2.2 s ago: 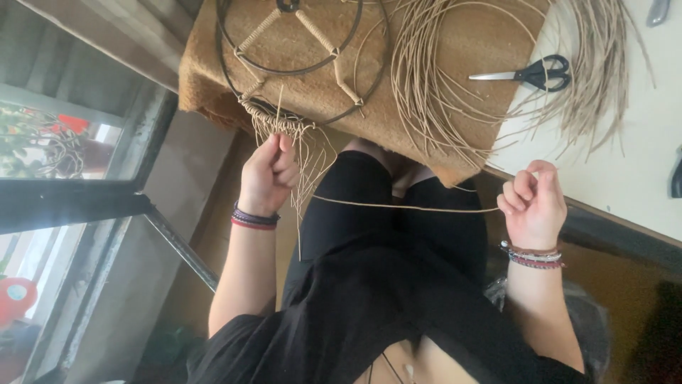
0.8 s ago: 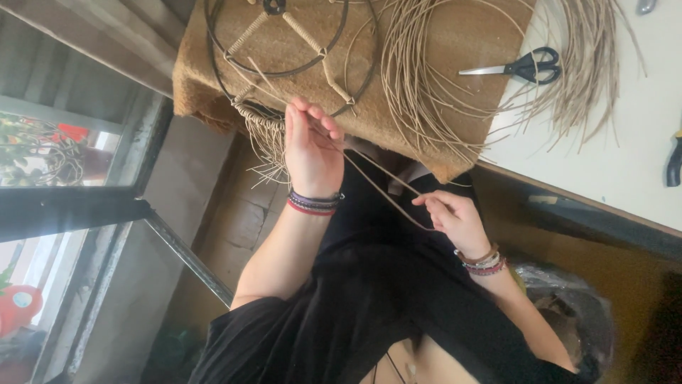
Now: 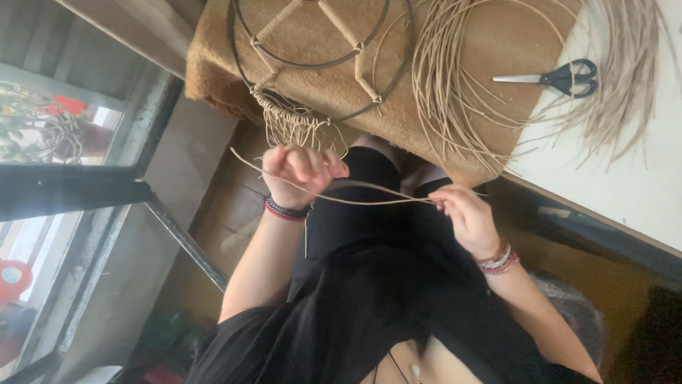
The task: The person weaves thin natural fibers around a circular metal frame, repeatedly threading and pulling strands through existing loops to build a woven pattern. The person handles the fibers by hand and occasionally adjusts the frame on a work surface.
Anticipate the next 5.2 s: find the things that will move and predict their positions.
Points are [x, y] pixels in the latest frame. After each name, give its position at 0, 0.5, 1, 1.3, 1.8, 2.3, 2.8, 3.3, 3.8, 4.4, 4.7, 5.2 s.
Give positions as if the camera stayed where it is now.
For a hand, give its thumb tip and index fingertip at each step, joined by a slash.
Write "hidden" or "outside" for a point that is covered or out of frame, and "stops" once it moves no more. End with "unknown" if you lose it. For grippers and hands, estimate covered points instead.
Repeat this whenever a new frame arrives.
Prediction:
circular metal frame with woven fibers: [313, 16] [313, 16] [313, 16] [313, 16] [313, 16] [313, 16] [324, 33] [329, 45] [320, 29] [302, 13] [309, 20] [308, 29]
thin tan fiber strand: [428, 201] [360, 138] [379, 134] [383, 143] [364, 146] [351, 146] [354, 156] [356, 162] [345, 152] [338, 137] [337, 143] [322, 156]
left hand: [275, 146]/[303, 185] [372, 163]/[352, 133] [383, 180]/[385, 186] [374, 134]/[375, 138] [298, 106]/[334, 91] [336, 183]/[345, 149] [275, 107]/[291, 136] [264, 105]/[281, 135] [339, 164]/[338, 192] [326, 137]/[315, 125] [339, 156]/[329, 159] [330, 175]/[326, 174]
right hand: [446, 198]/[430, 199] [356, 130]/[362, 130] [390, 155]/[376, 155] [383, 157]/[388, 154] [379, 151]/[367, 151] [368, 151]/[361, 152] [370, 168]/[379, 175] [375, 176]/[385, 183] [341, 140]/[332, 142] [334, 134]/[341, 115] [331, 131]/[324, 115] [331, 136]/[320, 127]

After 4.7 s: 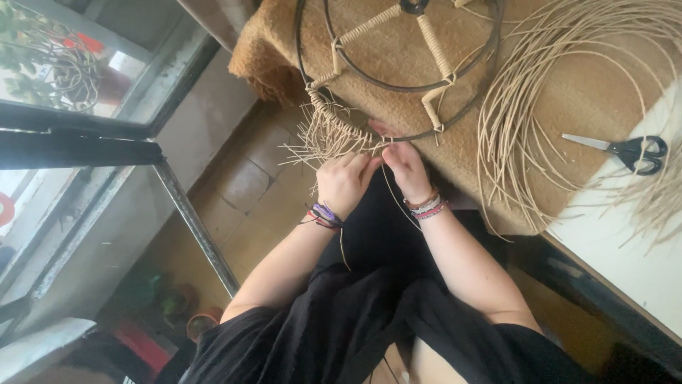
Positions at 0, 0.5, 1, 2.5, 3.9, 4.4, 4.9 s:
circular metal frame with woven fibers: [405, 23] [408, 37] [413, 40] [421, 57] [427, 61] [437, 58] [442, 61]
thin tan fiber strand: [382, 151] [365, 163] [360, 177] hidden hidden hidden hidden
left hand: [379, 164]/[367, 165] [369, 184]/[364, 182] [381, 152]/[367, 146] [399, 174]/[393, 161] [337, 191]/[317, 126] [386, 173]/[378, 157] [362, 144]/[326, 115]
right hand: [380, 139]/[375, 119] [382, 146]/[370, 133] [389, 159]/[390, 181] [395, 175]/[403, 165] [372, 176]/[389, 174] [393, 177]/[404, 175] [398, 178]/[403, 173]

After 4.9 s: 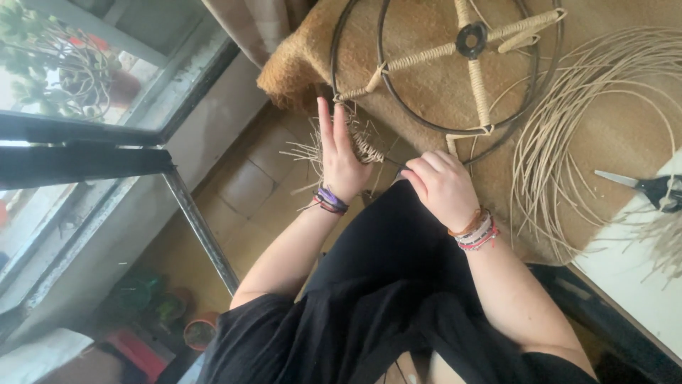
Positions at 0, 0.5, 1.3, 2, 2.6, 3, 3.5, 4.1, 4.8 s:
circular metal frame with woven fibers: [461, 53] [497, 65] stops
thin tan fiber strand: hidden hidden [476, 195] [486, 249] [489, 281] [501, 279] [504, 272] [503, 263] [487, 231]
left hand: [369, 136]/[337, 103] [453, 226]/[471, 208] [505, 124]/[496, 125] [460, 159]/[466, 178] [505, 185]/[523, 178] [516, 201]/[535, 200] [511, 187]/[525, 200] [497, 127]/[512, 134] [406, 190]/[418, 190]
right hand: [403, 171]/[408, 166] [454, 222]/[460, 196] [522, 236]/[532, 215] [571, 253]/[544, 258] [514, 265]/[506, 261] [499, 269]/[486, 267] [503, 266]/[488, 266] [493, 261]/[478, 271] [499, 232]/[489, 228]

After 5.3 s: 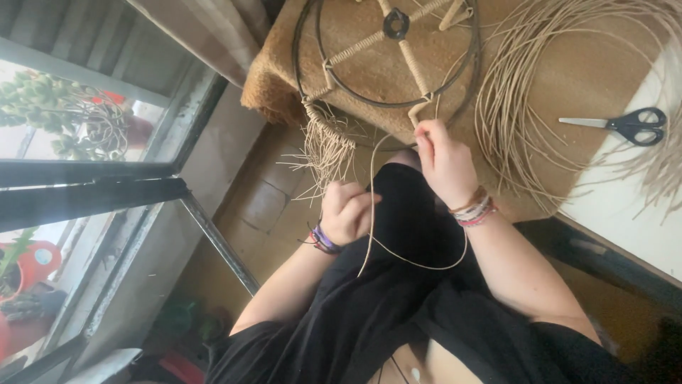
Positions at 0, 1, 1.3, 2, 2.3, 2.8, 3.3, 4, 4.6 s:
circular metal frame with woven fibers: [391, 43] [391, 43] [391, 43] [391, 43] [391, 43] [391, 43] [377, 63] [377, 58] [373, 42]
thin tan fiber strand: [416, 139] [415, 163] [418, 154] [399, 170] [394, 170] [381, 175] [381, 174] [375, 179] [374, 187]
left hand: [371, 204]/[378, 198] [419, 211]/[412, 216] [412, 140]/[408, 143] [381, 184]/[386, 153] [360, 210]/[364, 188] [341, 133]/[348, 161] [320, 114]/[327, 144] [364, 241]/[374, 253] [371, 143]/[384, 148]
right hand: [420, 137]/[417, 130] [423, 188]/[407, 169] [423, 159]/[420, 156] [405, 170]/[405, 177] [406, 169]/[395, 173] [391, 184]/[389, 186] [394, 192]/[398, 200] [382, 190]/[362, 190] [383, 169]/[381, 142]

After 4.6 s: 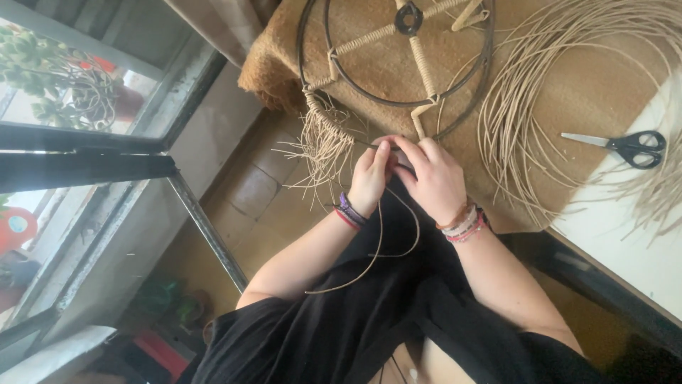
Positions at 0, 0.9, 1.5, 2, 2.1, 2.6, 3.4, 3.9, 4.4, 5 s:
circular metal frame with woven fibers: [402, 38] [405, 42] [405, 40] [441, 29] stops
thin tan fiber strand: [384, 187] [395, 196] [379, 183] hidden hidden hidden hidden hidden hidden hidden
thin tan fiber strand: hidden hidden hidden hidden hidden hidden [480, 196] [475, 236] [455, 220] [478, 276]
left hand: [386, 141]/[397, 148] [390, 155]/[406, 160] [363, 145]/[370, 138] [329, 164]/[321, 162] [324, 158]/[315, 166] [482, 201]/[479, 205] [462, 145]/[462, 135] [435, 166]/[450, 182] [388, 56]/[404, 79] [530, 208]/[541, 209]
right hand: [394, 170]/[397, 142] [403, 151]/[409, 147] [403, 153]/[406, 148] [451, 156]/[449, 149] [493, 145]/[489, 138] [503, 144]/[500, 138] [536, 189]/[531, 180] [562, 224]/[548, 222] [563, 261]/[552, 261] [523, 218]/[536, 223]

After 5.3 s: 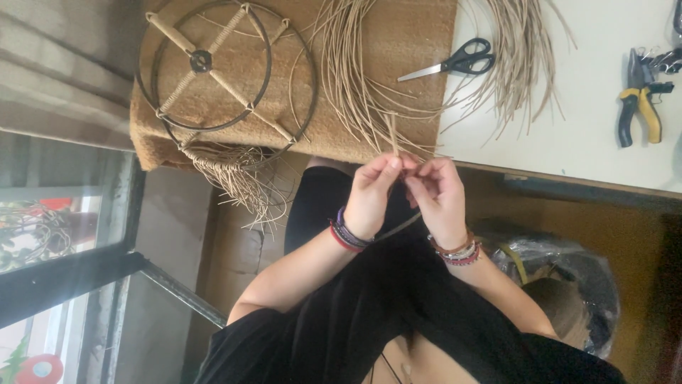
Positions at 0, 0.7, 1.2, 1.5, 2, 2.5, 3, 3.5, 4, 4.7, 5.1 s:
circular metal frame with woven fibers: [211, 71] [211, 71] [211, 71] [211, 71] [211, 71] [211, 71] [211, 71] [211, 71] [211, 71] [246, 92] [239, 98]
thin tan fiber strand: [399, 228] [427, 212] [435, 204] [455, 187] [303, 142] [335, 163] [331, 175] [321, 171] [311, 173] [317, 182] [315, 183]
left hand: [400, 158]/[416, 165] [309, 105]/[322, 107] [310, 116]/[329, 119] [261, 165]/[304, 172] [323, 190]/[291, 158] [347, 190]/[354, 198] [325, 165]/[320, 169] [309, 173]/[309, 168] [291, 197]/[307, 178] [232, 156]/[246, 175] [218, 185]/[247, 205]
right hand: [411, 178]/[423, 175] [433, 218]/[436, 229] [442, 209]/[437, 216] [467, 178]/[452, 181] [299, 141]/[301, 141] [349, 173]/[338, 172] [329, 188]/[334, 183] [338, 174]/[327, 179] [331, 177]/[322, 179] [340, 192]/[345, 199] [345, 196]/[343, 203]

